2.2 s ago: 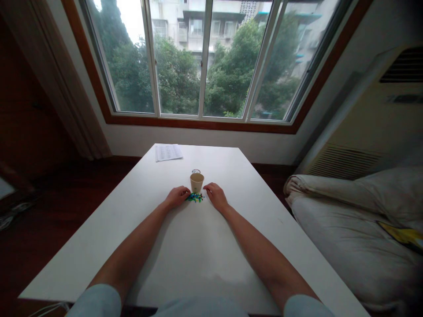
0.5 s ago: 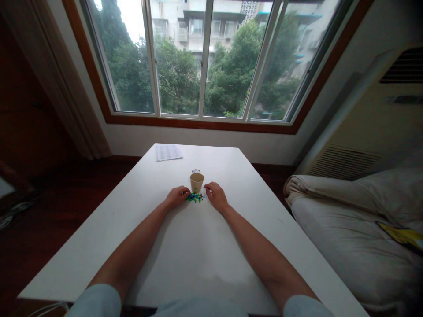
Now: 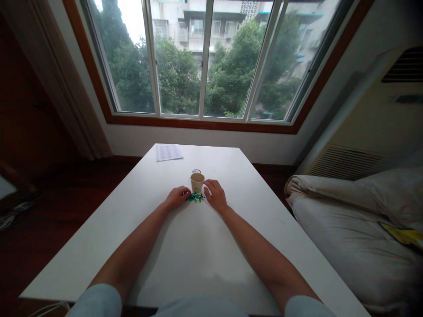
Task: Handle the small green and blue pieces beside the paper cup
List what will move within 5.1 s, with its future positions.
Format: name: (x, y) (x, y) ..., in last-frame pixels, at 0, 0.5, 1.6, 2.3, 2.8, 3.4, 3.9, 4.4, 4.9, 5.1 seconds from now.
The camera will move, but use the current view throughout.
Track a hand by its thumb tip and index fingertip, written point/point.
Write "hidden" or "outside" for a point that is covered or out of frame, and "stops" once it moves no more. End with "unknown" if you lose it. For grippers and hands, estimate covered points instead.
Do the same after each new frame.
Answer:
right hand: (206, 189)/(202, 182) (202, 192)/(199, 181) (205, 200)/(205, 197) (206, 197)/(205, 198) (206, 195)/(204, 196) (206, 194)/(203, 195) (207, 194)/(203, 195) (207, 192)/(202, 192) (208, 189)/(204, 188) (208, 188)/(204, 181)

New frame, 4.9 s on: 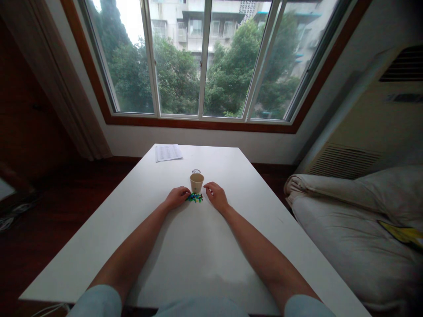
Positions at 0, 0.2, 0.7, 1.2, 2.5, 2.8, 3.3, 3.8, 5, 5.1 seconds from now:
left hand: (189, 194)/(191, 195) (190, 194)/(191, 195) (190, 194)/(191, 195) (187, 195)/(191, 195) (184, 198)/(189, 197) (186, 196)/(188, 197) (184, 197)/(188, 196) (184, 196)/(187, 195) (189, 187)/(195, 185) (191, 188)/(196, 186)
right hand: (208, 189)/(204, 188) (207, 188)/(203, 181) (201, 192)/(199, 180) (205, 189)/(203, 182) (205, 194)/(207, 198) stops

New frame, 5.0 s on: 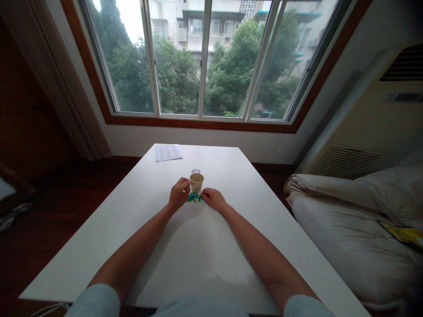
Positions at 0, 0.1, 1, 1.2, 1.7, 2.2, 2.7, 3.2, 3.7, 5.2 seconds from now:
left hand: (188, 186)/(194, 185) (190, 187)/(196, 186) (196, 194)/(201, 182) (194, 193)/(198, 180) (191, 190)/(194, 181) (189, 194)/(187, 194) (192, 202)/(190, 197) (189, 197)/(189, 198) (189, 196)/(189, 198) (187, 195)/(186, 196)

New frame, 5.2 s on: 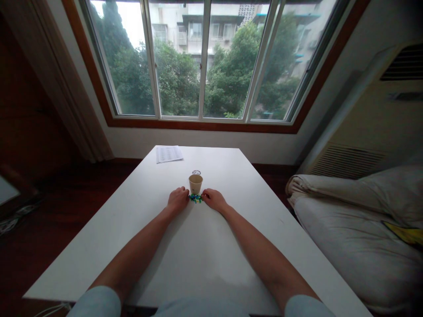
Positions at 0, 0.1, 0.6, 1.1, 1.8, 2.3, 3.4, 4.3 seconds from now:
left hand: (188, 196)/(187, 197) (187, 196)/(187, 197) (187, 196)/(187, 197) (190, 198)/(192, 199) (189, 195)/(193, 196) (191, 192)/(194, 193) (195, 194)/(198, 195) (195, 193)/(201, 183)

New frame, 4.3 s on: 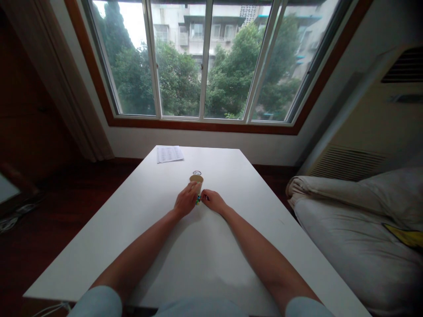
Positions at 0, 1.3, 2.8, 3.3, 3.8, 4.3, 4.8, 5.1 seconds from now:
left hand: (196, 193)/(202, 183) (188, 190)/(190, 186) (197, 200)/(197, 197) (196, 201)/(198, 199) (196, 201)/(198, 201) (195, 202)/(198, 201) (196, 199)/(198, 200) (197, 199)/(200, 198)
right hand: (204, 199)/(203, 199) (207, 193)/(205, 193) (201, 192)/(202, 179) (202, 193)/(202, 180) (203, 191)/(204, 180) stops

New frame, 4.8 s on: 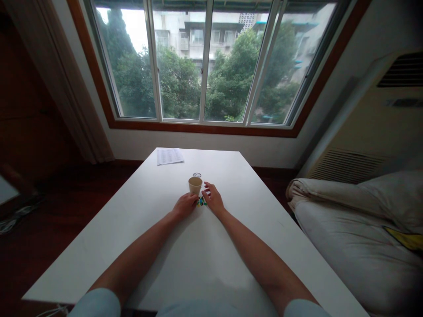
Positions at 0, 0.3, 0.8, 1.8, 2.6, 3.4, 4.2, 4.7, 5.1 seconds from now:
left hand: (196, 202)/(198, 202) (197, 201)/(200, 200) (197, 199)/(199, 199) (198, 178)/(199, 177) (201, 183)/(205, 182) (195, 181)/(200, 180) (191, 179)/(194, 177) (182, 195)/(182, 197) (189, 200)/(185, 198)
right hand: (205, 192)/(205, 183) (205, 192)/(204, 184) (204, 193)/(203, 185) (204, 194)/(204, 186) (204, 195)/(202, 187) (203, 195)/(202, 187) (206, 194)/(206, 195) (200, 202)/(203, 200) (201, 202)/(203, 201)

